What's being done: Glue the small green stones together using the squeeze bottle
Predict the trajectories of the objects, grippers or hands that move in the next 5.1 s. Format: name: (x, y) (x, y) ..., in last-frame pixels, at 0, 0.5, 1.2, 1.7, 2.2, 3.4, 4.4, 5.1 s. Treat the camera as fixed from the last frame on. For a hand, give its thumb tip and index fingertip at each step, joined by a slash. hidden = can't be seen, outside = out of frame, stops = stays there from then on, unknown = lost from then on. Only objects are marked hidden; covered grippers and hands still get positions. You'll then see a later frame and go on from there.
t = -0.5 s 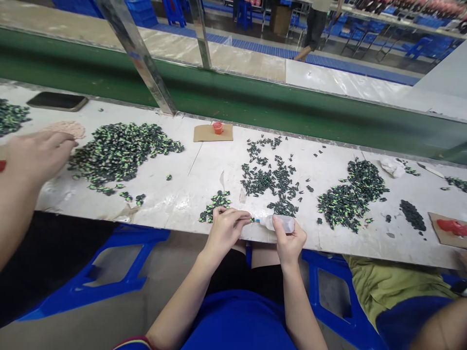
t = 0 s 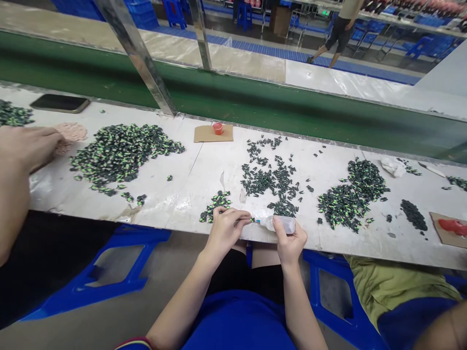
white squeeze bottle with blue tip: (279, 224) (280, 224) (276, 211) (250, 204) stops
small green and black stone: (252, 220) (252, 219) (253, 219) (232, 213) (241, 219) (258, 225) (262, 235) (265, 233)
small dark stone: hidden hidden hidden hidden hidden (261, 224) (263, 235) (266, 233)
left hand: (248, 218)/(251, 219) (249, 218)/(251, 219) (247, 219)/(253, 220) (227, 215)/(230, 213) (235, 221)/(240, 218) (253, 226)/(261, 224) (260, 232)/(264, 231) (261, 234)/(266, 233)
right hand: (275, 217)/(276, 228) (276, 216)/(277, 227) (268, 215)/(284, 211) (277, 204)/(274, 194) (298, 198)/(298, 200) (263, 227)/(258, 224) (265, 235)/(263, 221) (264, 235)/(261, 229)

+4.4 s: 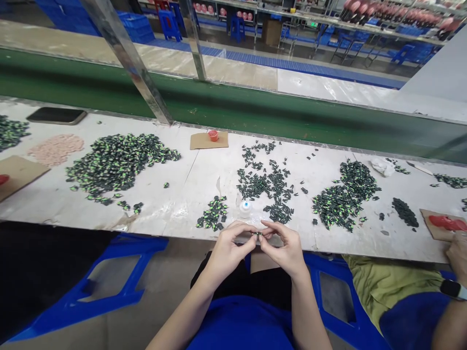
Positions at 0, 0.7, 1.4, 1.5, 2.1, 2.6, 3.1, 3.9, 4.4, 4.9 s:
white squeeze bottle with blue tip: (245, 207) (245, 207) (245, 207) (245, 208) (309, 224) (309, 224) (283, 226) stops
left hand: (256, 235)/(260, 234) (257, 236)/(262, 235) (217, 206)/(223, 204) (220, 205)/(227, 205) (211, 209)/(229, 211) (257, 224)/(260, 224) (250, 222)/(255, 223) stops
right hand: (261, 237)/(258, 223) (260, 237)/(257, 231) (238, 220)/(247, 200) (237, 214)/(242, 202) (317, 226)/(313, 220) (310, 223)/(308, 222) (278, 220)/(279, 226) stops

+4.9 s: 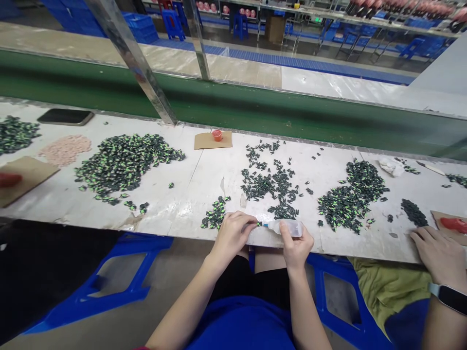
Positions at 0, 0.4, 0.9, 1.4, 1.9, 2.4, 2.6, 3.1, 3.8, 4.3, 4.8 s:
white squeeze bottle with blue tip: (286, 227) (297, 229) (264, 205) (256, 205) (256, 205) (256, 205) (256, 205) (256, 205) (256, 205) (256, 205) (261, 210)
small green and black stone: (259, 224) (259, 224) (259, 226) (259, 229) (263, 232) (265, 228) (266, 230) (269, 234) (271, 243) hidden hidden
small dark stone: hidden hidden hidden hidden hidden (275, 230) (270, 230) (270, 234) (272, 243) hidden hidden
left hand: (254, 224)/(258, 224) (253, 223)/(257, 224) (257, 225)/(262, 225) (255, 229)/(261, 229) (259, 231)/(264, 231) (261, 228)/(267, 228) (261, 229)/(267, 229) (262, 234)/(273, 235) (269, 240)/(270, 231) (224, 211)/(231, 212) (223, 207)/(233, 208)
right hand: (281, 221)/(283, 231) (295, 222)/(294, 226) (257, 209)/(268, 196) (309, 215)/(304, 209) (297, 205)/(294, 209) (275, 232)/(273, 225) (272, 233)/(268, 230) (270, 236)/(269, 235) (272, 242)/(272, 229) (327, 211)/(332, 207) (253, 213)/(259, 205)

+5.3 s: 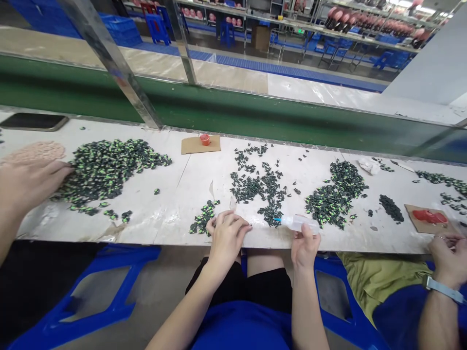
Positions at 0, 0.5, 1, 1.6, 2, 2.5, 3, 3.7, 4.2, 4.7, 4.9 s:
white squeeze bottle with blue tip: (301, 224) (278, 226) (274, 226) (277, 226) (274, 226) (289, 220) (248, 208) stops
small green and black stone: (250, 227) (249, 226) (249, 226) (249, 225) (249, 225) (250, 226) (235, 229) (250, 228) (253, 226) (253, 231) (254, 232)
left hand: (248, 224)/(249, 229) (243, 227)/(248, 223) (243, 225)/(248, 225) (243, 225)/(247, 225) (243, 225)/(247, 226) (243, 225)/(248, 225) (227, 230)/(234, 229) (243, 229)/(249, 224) (246, 228)/(254, 224) (246, 231)/(256, 229) (248, 232)/(258, 230)
right hand: (301, 221)/(297, 220) (275, 221)/(276, 225) (272, 221)/(273, 228) (274, 220)/(276, 230) (272, 221)/(274, 231) (286, 218)/(288, 218) (238, 214)/(256, 195) (287, 212)/(285, 217) (262, 228)/(258, 219) (256, 234)/(253, 232) (256, 234)/(257, 225)

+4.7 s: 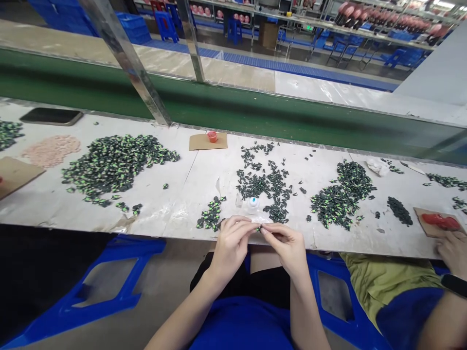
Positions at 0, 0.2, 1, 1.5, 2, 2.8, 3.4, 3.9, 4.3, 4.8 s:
white squeeze bottle with blue tip: (252, 204) (252, 204) (252, 204) (252, 204) (266, 214) (280, 223) stops
small green and black stone: (259, 228) (260, 230) (276, 228) hidden hidden hidden hidden hidden hidden hidden
small dark stone: (261, 227) (262, 230) (277, 227) hidden hidden hidden hidden hidden hidden hidden
left hand: (252, 228)/(262, 227) (254, 229)/(264, 228) (256, 234)/(258, 218) (225, 217)/(232, 220) (234, 215)/(242, 215) (248, 223)/(251, 221) stops
right hand: (262, 231)/(259, 229) (262, 232)/(262, 223) (280, 230)/(277, 225) (271, 214)/(281, 202) (253, 215)/(261, 209) (272, 219)/(275, 221) stops

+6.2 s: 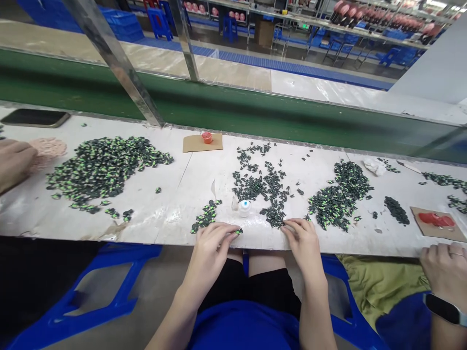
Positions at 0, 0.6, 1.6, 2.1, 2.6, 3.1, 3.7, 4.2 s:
white squeeze bottle with blue tip: (244, 207) (244, 207) (244, 207) (244, 207) (244, 207) (244, 207) (253, 208) (290, 226)
small green and black stone: (240, 230) (253, 232) (255, 232) (256, 234) (257, 242) hidden hidden hidden
small dark stone: hidden (273, 224) (257, 231) (257, 234) (258, 242) hidden hidden hidden
left hand: (232, 232)/(240, 231) (248, 234)/(255, 231) (252, 235)/(259, 232) (254, 238)/(256, 230) (255, 239)/(259, 238) (210, 230)/(213, 227) (232, 229)/(239, 231) (237, 227)/(244, 225)
right hand: (285, 225)/(281, 223) (276, 226)/(270, 221) (259, 235)/(254, 228) (260, 240)/(257, 226) (259, 240)/(256, 235) (309, 214)/(310, 212) (245, 211)/(252, 203) (287, 216)/(290, 211)

